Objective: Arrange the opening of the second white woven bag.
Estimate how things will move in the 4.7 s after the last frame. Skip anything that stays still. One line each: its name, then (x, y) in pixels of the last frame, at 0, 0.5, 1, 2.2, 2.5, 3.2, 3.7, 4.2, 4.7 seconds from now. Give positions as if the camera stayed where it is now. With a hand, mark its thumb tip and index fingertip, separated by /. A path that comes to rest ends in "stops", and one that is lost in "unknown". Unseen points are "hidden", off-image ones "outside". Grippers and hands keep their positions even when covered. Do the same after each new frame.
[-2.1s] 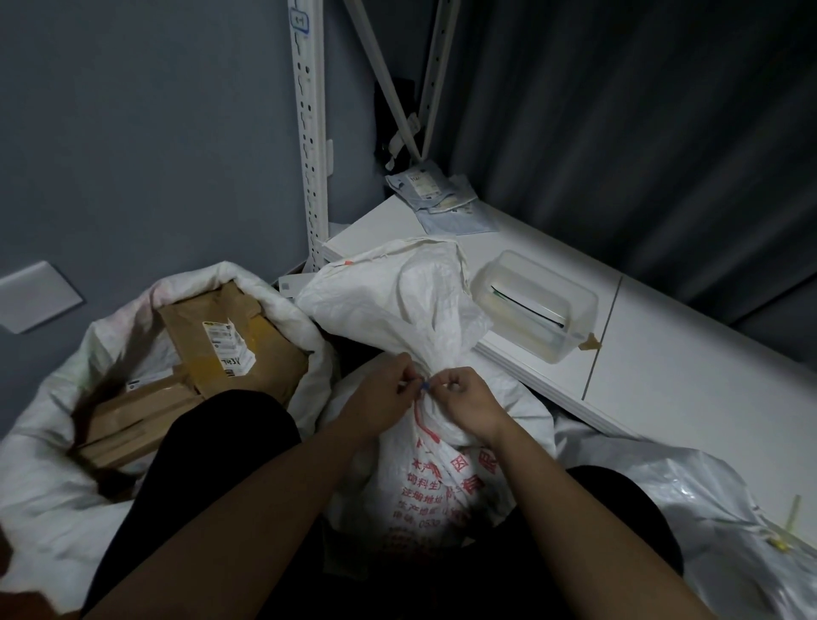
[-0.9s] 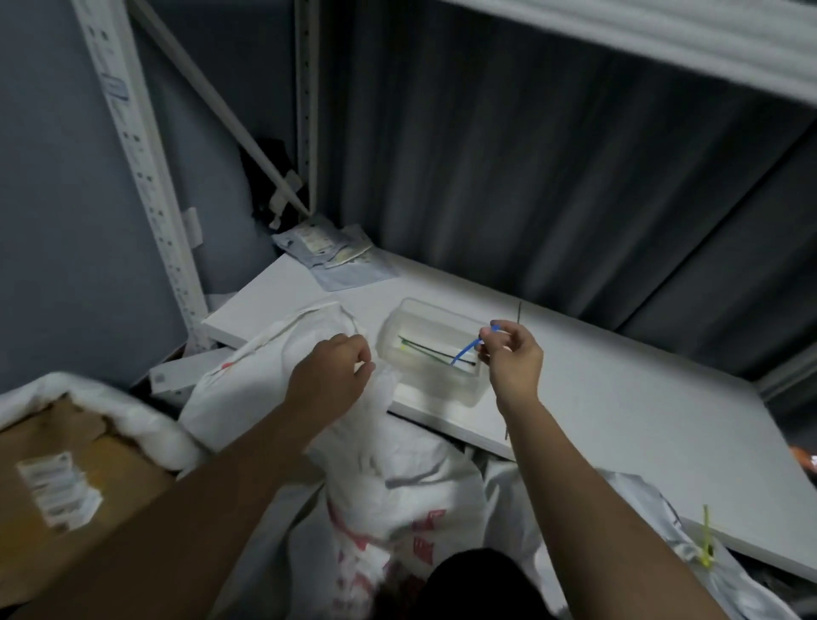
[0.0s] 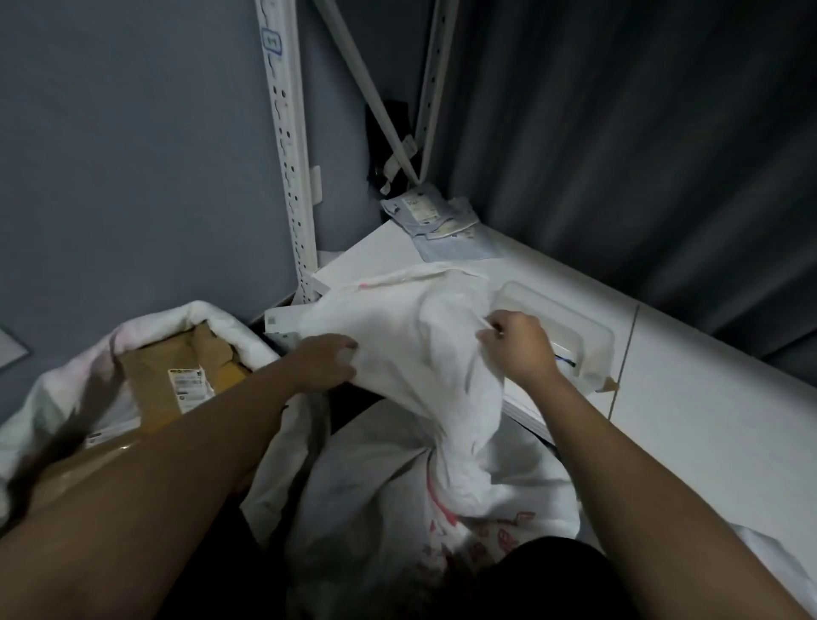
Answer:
white woven bag with red and blue print: (431, 447) (447, 457) (441, 476) (621, 573) (664, 300) hidden hidden hidden outside
left hand: (360, 368)/(354, 340) (411, 312)/(414, 311) (403, 118)/(375, 115) outside unknown
right hand: (482, 331)/(487, 337) (504, 337)/(529, 304) (705, 270)/(679, 244) unknown

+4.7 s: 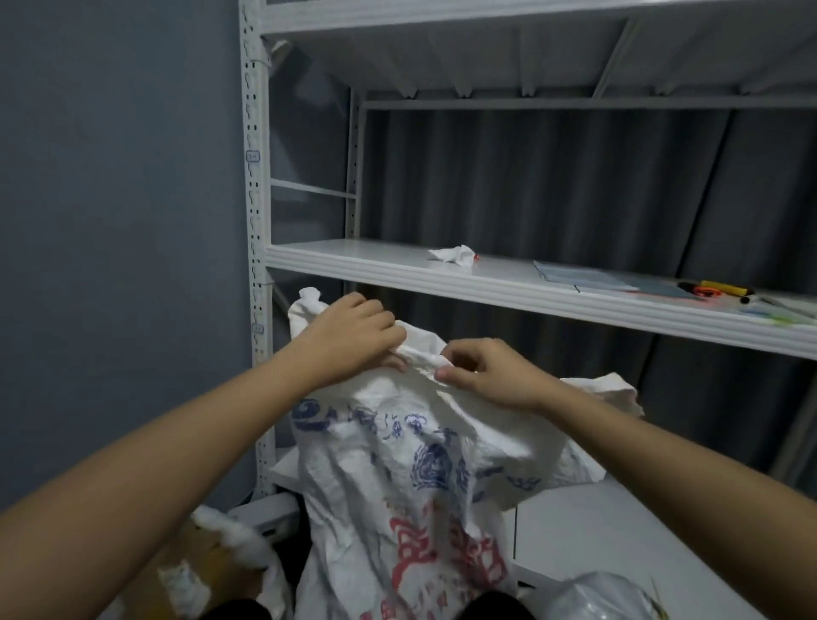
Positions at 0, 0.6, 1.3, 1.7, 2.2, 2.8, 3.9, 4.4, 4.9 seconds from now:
white woven bag with red and blue print: (411, 476) (427, 574) (362, 600) outside outside outside outside (309, 561) (318, 494)
left hand: (403, 361)/(383, 342) (383, 417)/(366, 429) (322, 451)/(281, 454) (292, 425)/(270, 477) (337, 437)/(308, 487) (348, 436)/(314, 488) (372, 429)/(371, 421) (373, 358)/(344, 382) (309, 336)/(297, 349)
right hand: (434, 371)/(443, 376) (387, 489)/(362, 473) (395, 424)/(390, 420) (381, 461)/(384, 456) (337, 518)/(354, 508) (346, 532)/(367, 514) (392, 454)/(374, 468) (378, 370)/(395, 354) (382, 341)/(387, 341)

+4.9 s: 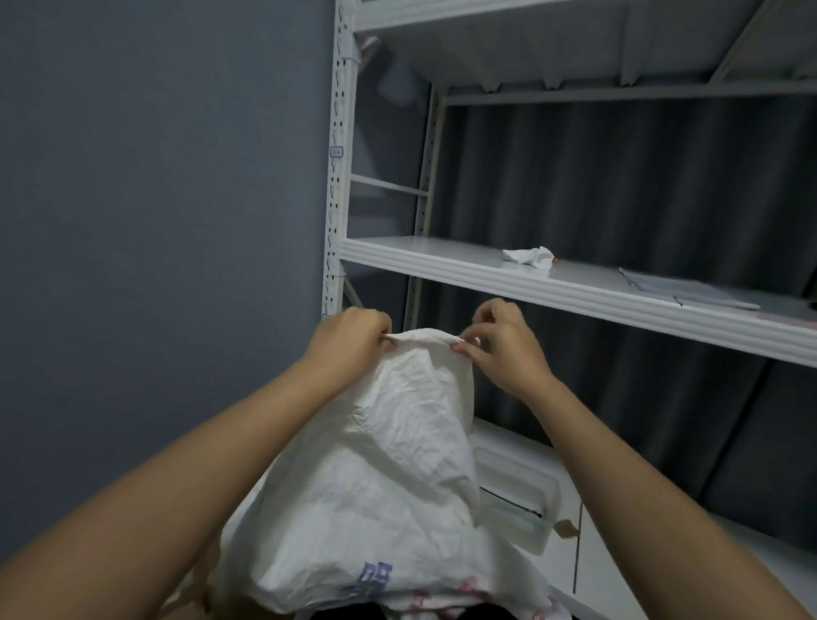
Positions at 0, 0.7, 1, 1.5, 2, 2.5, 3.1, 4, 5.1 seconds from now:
white woven bag with red and blue print: (383, 492) (422, 454) (431, 459) (437, 460) (440, 470) (454, 466) (465, 463) (472, 455) (475, 455)
left hand: (384, 331)/(372, 343) (473, 331)/(452, 326) (484, 334)/(461, 319) (487, 340)/(458, 329) (475, 352)/(455, 340) (483, 350)/(457, 346) (484, 352)/(457, 349) (493, 328)/(473, 315) (505, 332)/(486, 323)
right hand: (455, 343)/(460, 344) (492, 337)/(480, 337) (489, 344)/(483, 345) (499, 335)/(496, 340) (488, 358)/(463, 335) (511, 342)/(493, 329) (507, 343)/(491, 335) (509, 319)/(499, 322) (519, 338)/(503, 329)

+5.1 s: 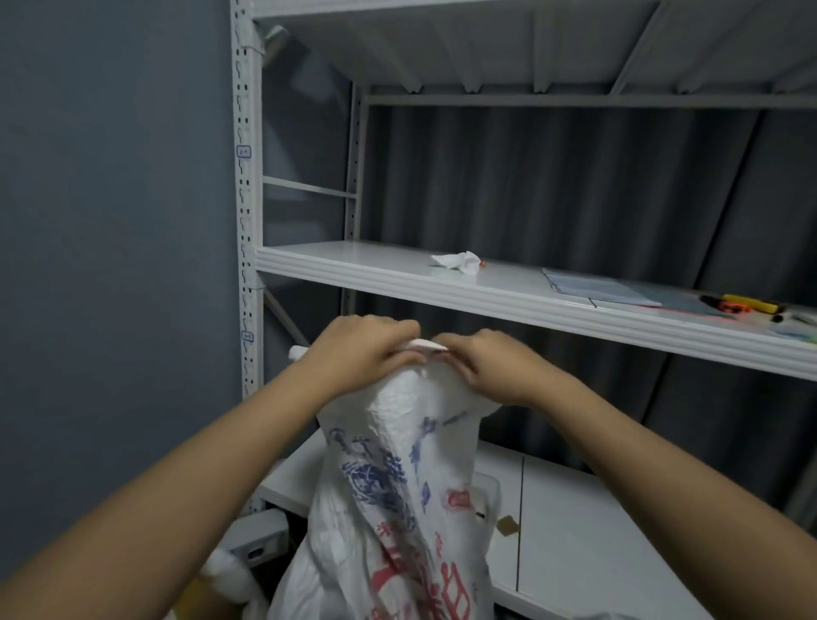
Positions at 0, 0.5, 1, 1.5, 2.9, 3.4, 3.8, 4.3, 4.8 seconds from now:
white woven bag with red and blue print: (398, 492) (406, 496) (413, 505) (401, 511) outside outside outside outside outside
left hand: (424, 353)/(405, 344) (402, 345)/(395, 344) (428, 363)/(408, 362) (392, 355)/(397, 347) (374, 500)/(347, 472) (379, 498)/(360, 518) (356, 486)/(323, 544) (368, 504)/(336, 542) (332, 445)/(292, 493)
right hand: (440, 357)/(425, 348) (448, 362)/(443, 354) (460, 345)/(459, 344) (445, 363)/(453, 381) (406, 509)/(417, 497) (354, 567)/(357, 548) (348, 591)/(366, 568) (347, 584)/(372, 579) (392, 530)/(423, 568)

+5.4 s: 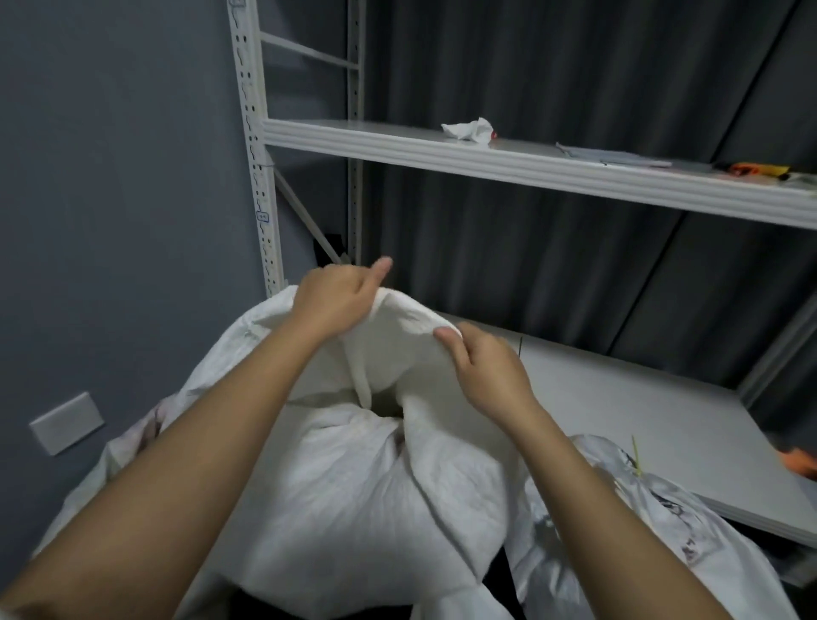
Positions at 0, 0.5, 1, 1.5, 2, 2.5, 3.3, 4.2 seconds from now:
white woven bag with red and blue print: (370, 460) (345, 460) (326, 414) (365, 360) (392, 309) (407, 287) (415, 308) (420, 309)
left hand: (388, 254)/(366, 299) (427, 290)/(397, 321) (382, 220)/(363, 234) (347, 228)/(345, 233) (414, 203)/(404, 213) (406, 154)/(391, 156) (437, 211)/(411, 215) (431, 204)/(427, 204)
right hand: (434, 329)/(450, 359) (425, 332)/(413, 344) (391, 282)/(398, 272) (390, 210)/(384, 192) (434, 186)/(445, 185) (469, 175)/(483, 181) (502, 224)/(503, 219) (472, 222)/(455, 206)

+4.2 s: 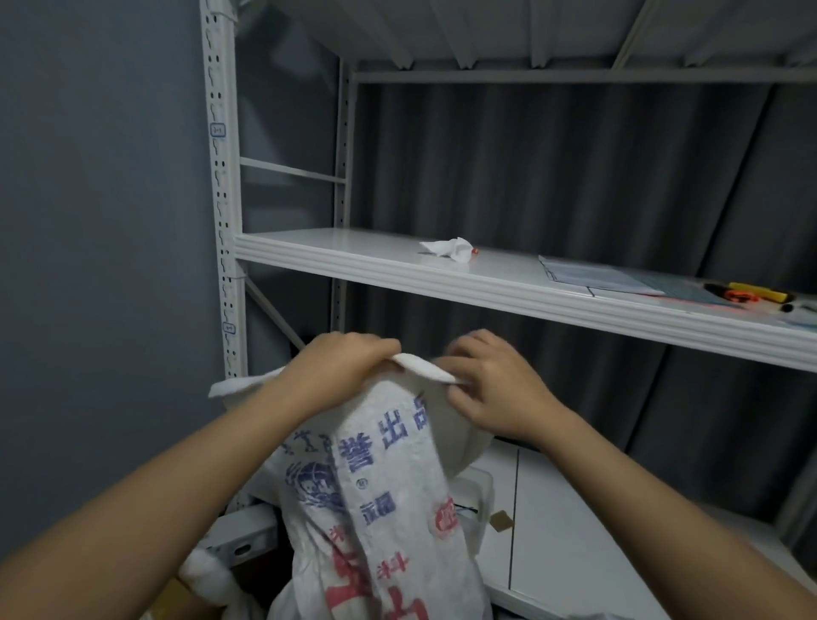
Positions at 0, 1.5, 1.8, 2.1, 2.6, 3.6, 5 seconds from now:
white woven bag with red and blue print: (377, 499) (381, 532) (382, 548) (380, 559) (370, 612) outside outside
left hand: (395, 357)/(391, 355) (398, 381)/(389, 360) (374, 391)/(377, 379) (327, 340)/(300, 341) (349, 437)/(366, 431) (270, 426)/(271, 488) (295, 474)/(301, 491)
right hand: (444, 381)/(424, 358) (419, 391)/(399, 366) (401, 389)/(396, 399) (428, 406)/(422, 398) (364, 504)/(360, 465) (305, 506)/(352, 501) (334, 493)/(364, 517)

